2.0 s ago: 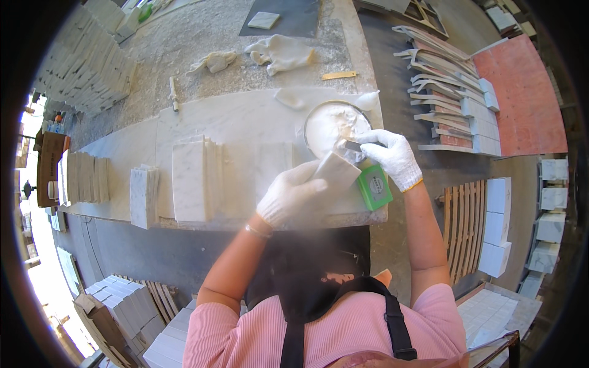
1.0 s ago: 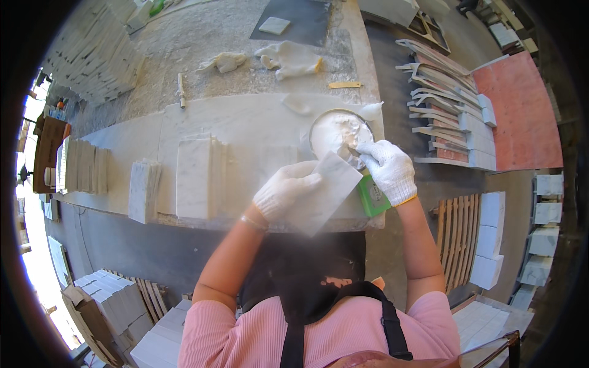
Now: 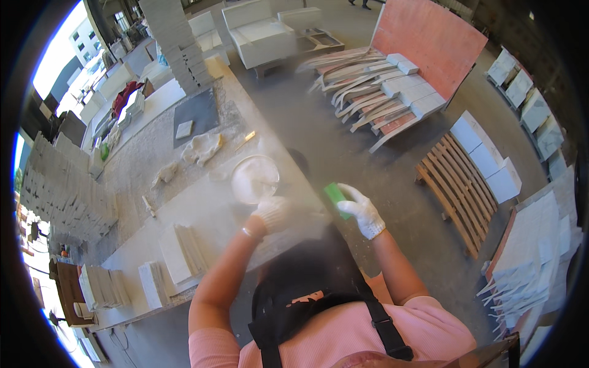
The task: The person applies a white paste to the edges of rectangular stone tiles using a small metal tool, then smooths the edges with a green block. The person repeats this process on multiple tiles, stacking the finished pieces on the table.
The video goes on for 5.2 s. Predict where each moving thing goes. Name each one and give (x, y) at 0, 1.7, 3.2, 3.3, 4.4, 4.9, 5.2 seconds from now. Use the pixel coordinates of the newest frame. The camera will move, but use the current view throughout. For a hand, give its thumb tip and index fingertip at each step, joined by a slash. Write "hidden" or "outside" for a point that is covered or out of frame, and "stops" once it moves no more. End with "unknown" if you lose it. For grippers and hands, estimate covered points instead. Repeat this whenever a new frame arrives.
rectangular white marble tile: (293, 213) (312, 214) (262, 227) (261, 226) (266, 217) (269, 207) (269, 204)
small flat metal blade: (275, 183) (275, 183) (275, 183) (275, 183) (269, 176) (269, 171) (264, 173)
green sanding block: (338, 201) (349, 204) (298, 209) stops
left hand: (302, 219)/(308, 211) (312, 216)/(309, 195) (255, 225)/(255, 218) (256, 224)/(256, 217) (264, 217)/(262, 211) (266, 208)/(263, 200) (265, 205)/(264, 199)
right hand: (340, 204)/(338, 187) (359, 203)/(344, 195) (279, 194)/(276, 169) (279, 193)/(276, 168) (278, 173)/(275, 170) (278, 168)/(274, 165) (275, 169)/(270, 165)

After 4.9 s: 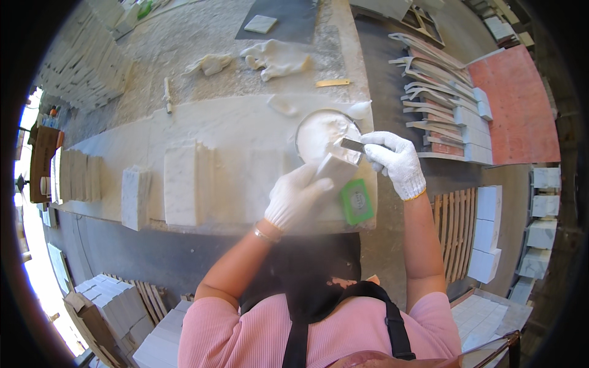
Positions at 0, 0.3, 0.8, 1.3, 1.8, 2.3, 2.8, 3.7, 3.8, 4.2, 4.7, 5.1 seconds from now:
small white squeeze bottle: (359, 109) (359, 109) (359, 109) (359, 109) (359, 109) (378, 117) (382, 132) (362, 145) (361, 145) (362, 144) (362, 144) (376, 109)
left hand: (327, 184)/(323, 167) (328, 180)/(324, 165) (328, 178)/(324, 164) (325, 177)/(323, 166) (323, 174)/(323, 168) (320, 162)/(319, 159) (321, 164)/(322, 161) (325, 169)/(325, 163) stops
right hand: (367, 149)/(362, 140) (368, 152)/(363, 141) (366, 154)/(362, 142) (367, 148)/(365, 136) (366, 124)/(377, 106) (377, 121)/(379, 108) (373, 147)/(375, 124) (356, 156)/(355, 144) (356, 155)/(355, 143) (357, 155)/(355, 143) (357, 153)/(355, 141) (374, 112)/(376, 100)

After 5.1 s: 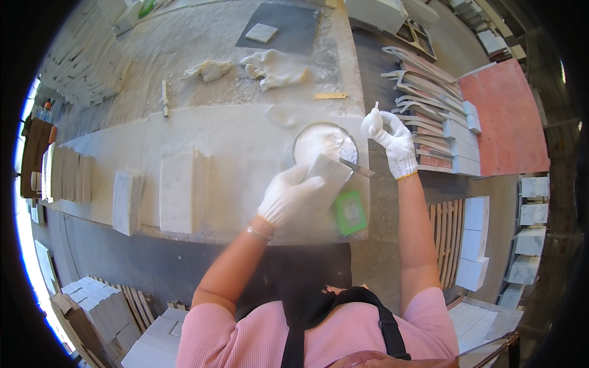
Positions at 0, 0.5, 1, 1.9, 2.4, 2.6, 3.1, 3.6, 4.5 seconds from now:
small flat metal blade: (356, 167) (356, 167) (355, 160) (350, 152) (348, 153) (349, 152) (350, 145) (352, 155) (352, 155)
small white squeeze bottle: (372, 123) (353, 123) (353, 123) (353, 123) (353, 123) (353, 123) (353, 123) (353, 123) (375, 139)
right hand: (369, 126)/(371, 114) (363, 133)/(368, 116) (359, 163)/(360, 153) (362, 155)/(357, 146) (361, 157)/(358, 147) (361, 157)/(358, 147) (365, 151)/(366, 141) (368, 136)/(373, 128) (372, 147)/(372, 128)

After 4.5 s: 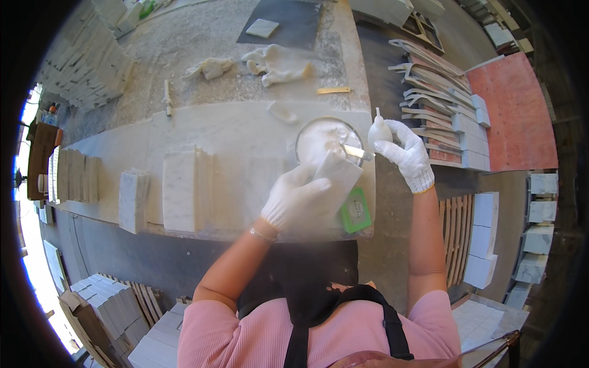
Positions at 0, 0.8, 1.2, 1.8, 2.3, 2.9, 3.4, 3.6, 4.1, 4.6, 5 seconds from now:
rectangular white marble tile: (331, 186) (329, 188) (329, 188) (330, 187) (329, 186) (326, 187) (326, 187) (327, 187) (327, 186) (326, 183) (300, 168)
small flat metal blade: (358, 153) (358, 153) (358, 153) (358, 153) (358, 153) (358, 153) (355, 148) (355, 148) (353, 152) (358, 143) (381, 167)
small white squeeze bottle: (379, 133) (367, 162) (367, 161) (367, 161) (372, 119) (360, 119) stops
left hand: (325, 184)/(326, 168) (325, 187)/(325, 168) (325, 187)/(325, 169) (325, 187)/(324, 170) (323, 185)/(320, 170) (320, 183)/(321, 172) (321, 185)/(322, 174) (322, 185)/(322, 172) (324, 186)/(324, 170) (317, 179)/(319, 171) (300, 162)/(313, 162)
right hand: (377, 142)/(377, 123) (368, 170)/(363, 156) unknown

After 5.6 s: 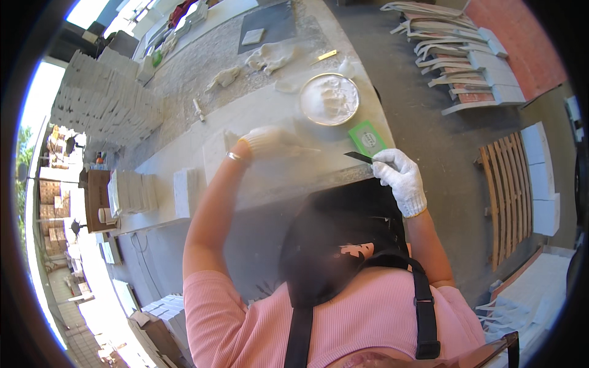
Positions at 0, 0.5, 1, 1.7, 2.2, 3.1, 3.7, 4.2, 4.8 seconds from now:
rectangular white marble tile: (290, 149) (300, 160) (300, 163) stops
small flat metal blade: (361, 157) (352, 153) (316, 159) (303, 162) (310, 170) (315, 167) (311, 165) (298, 180) (311, 165)
left hand: (299, 156)/(302, 148) (294, 150)/(291, 135) (297, 146)/(298, 129) stops
right hand: (375, 164)/(374, 159) (366, 164)/(364, 152) (332, 158)/(324, 151) (321, 162)/(314, 155) (327, 166)/(319, 160) (334, 173)/(327, 162) (326, 176)/(320, 163) (314, 190)/(309, 177) (331, 171)/(324, 161)

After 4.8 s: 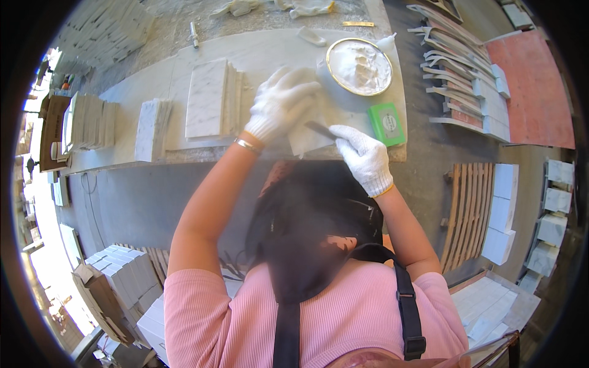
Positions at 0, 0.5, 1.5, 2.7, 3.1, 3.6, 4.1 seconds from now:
rectangular white marble tile: (306, 127) (306, 123) (301, 121) (295, 114) (296, 114) (297, 113) (306, 112)
small flat metal blade: (321, 130) (296, 160) (354, 144) (299, 115) (299, 117) (312, 120) (326, 109)
left hand: (308, 101)/(316, 86) (307, 101)/(315, 85) (289, 135)/(325, 109) (283, 105)/(295, 99) (284, 105)/(296, 101) stops
right hand: (340, 142)/(335, 128) (317, 165)/(310, 154) (359, 161)/(357, 156) (322, 114)/(311, 104) (332, 114)/(315, 107) (335, 127)/(327, 114) (345, 127)/(339, 108)

